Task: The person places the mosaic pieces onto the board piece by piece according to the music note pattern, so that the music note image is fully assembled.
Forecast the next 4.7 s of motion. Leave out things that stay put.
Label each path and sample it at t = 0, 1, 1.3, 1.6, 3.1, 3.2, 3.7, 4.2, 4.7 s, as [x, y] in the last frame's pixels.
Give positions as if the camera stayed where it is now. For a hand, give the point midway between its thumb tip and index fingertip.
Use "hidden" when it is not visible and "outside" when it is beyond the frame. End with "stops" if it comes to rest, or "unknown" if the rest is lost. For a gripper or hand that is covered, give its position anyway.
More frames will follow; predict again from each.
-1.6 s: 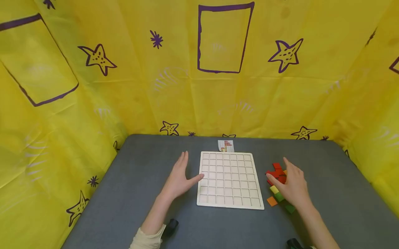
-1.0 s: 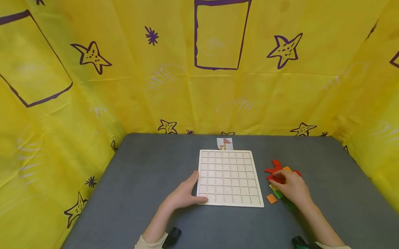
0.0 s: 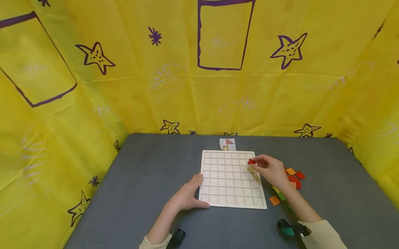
red square tile: [252, 162] [228, 155] stops
red triangle tile: hidden hidden hidden [272, 169] [238, 155] [236, 155] stops
right hand: [250, 166] [228, 155] [251, 159] [268, 171] [235, 158] [233, 158] [232, 158] [247, 159] [239, 160]

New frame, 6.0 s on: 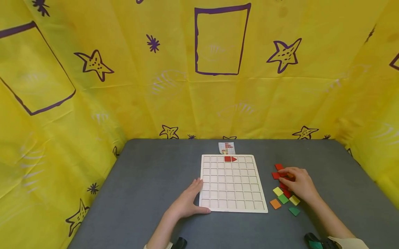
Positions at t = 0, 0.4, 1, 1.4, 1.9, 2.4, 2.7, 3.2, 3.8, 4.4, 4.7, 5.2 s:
red square tile: [276, 176] [275, 174] [265, 169] [238, 165] [229, 165] stops
red square tile: [283, 185] [283, 185] [283, 185] [283, 185] [283, 185] [283, 185] [283, 185] [283, 185] [283, 185] [283, 184] [282, 183] [255, 169]
right hand: [279, 177] [277, 177] [265, 172] [237, 168] [228, 166] [228, 166] [237, 165] [274, 171] [283, 186] [284, 186] [283, 187] [256, 173]

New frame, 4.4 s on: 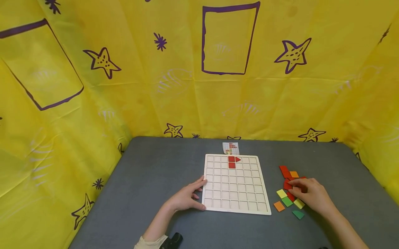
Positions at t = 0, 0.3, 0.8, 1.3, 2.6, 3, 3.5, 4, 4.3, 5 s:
red square tile: [287, 186] [287, 185] [260, 170] [240, 165] stops
red triangle tile: [287, 182] [287, 182] [287, 182] [287, 182] [287, 182] [287, 182] [287, 182] [285, 180] [285, 180] [259, 169]
right hand: [289, 189] [287, 189] [261, 174] [240, 168] [284, 175] [290, 178] [287, 178] [283, 181] [283, 182] [259, 171]

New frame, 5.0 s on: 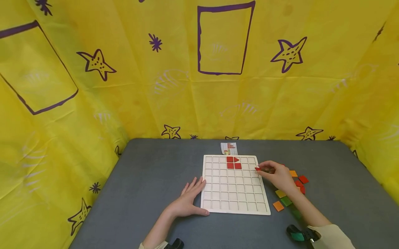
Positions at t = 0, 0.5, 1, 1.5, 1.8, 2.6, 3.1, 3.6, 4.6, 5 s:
red triangle tile: [257, 169] [245, 165] stops
red square tile: [285, 173] [285, 173] [285, 173] [284, 172] [284, 172] [281, 172] [255, 173] [234, 172] stops
right hand: [258, 171] [243, 168] [243, 169] [272, 170] [285, 174] [281, 175] [255, 176] [233, 175] [251, 176] [276, 171]

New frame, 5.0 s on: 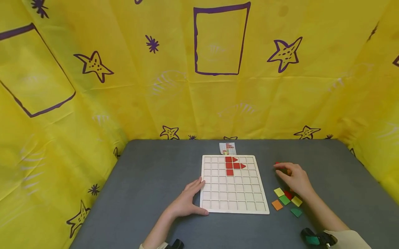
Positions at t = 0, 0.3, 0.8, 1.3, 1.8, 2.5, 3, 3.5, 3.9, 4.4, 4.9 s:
red square tile: [278, 165] [279, 165] [278, 165] [270, 165] [243, 172] [237, 172] stops
red square tile: [301, 178] [301, 178] [301, 178] [301, 178] [301, 178] [301, 178] [301, 178] [302, 178] [301, 177] [295, 174] [262, 173]
right hand: [274, 170] [281, 168] [279, 167] [270, 168] [243, 176] [237, 176] [265, 177] [300, 181] [301, 182] [297, 177] [263, 177]

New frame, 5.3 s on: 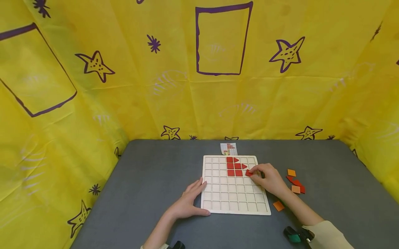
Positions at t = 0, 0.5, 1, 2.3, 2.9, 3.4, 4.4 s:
red triangle tile: [290, 178] [290, 178] hidden [277, 176] [254, 172] stops
right hand: [249, 177] [247, 176] [263, 176] [277, 177] [253, 176] [250, 176] [286, 171]

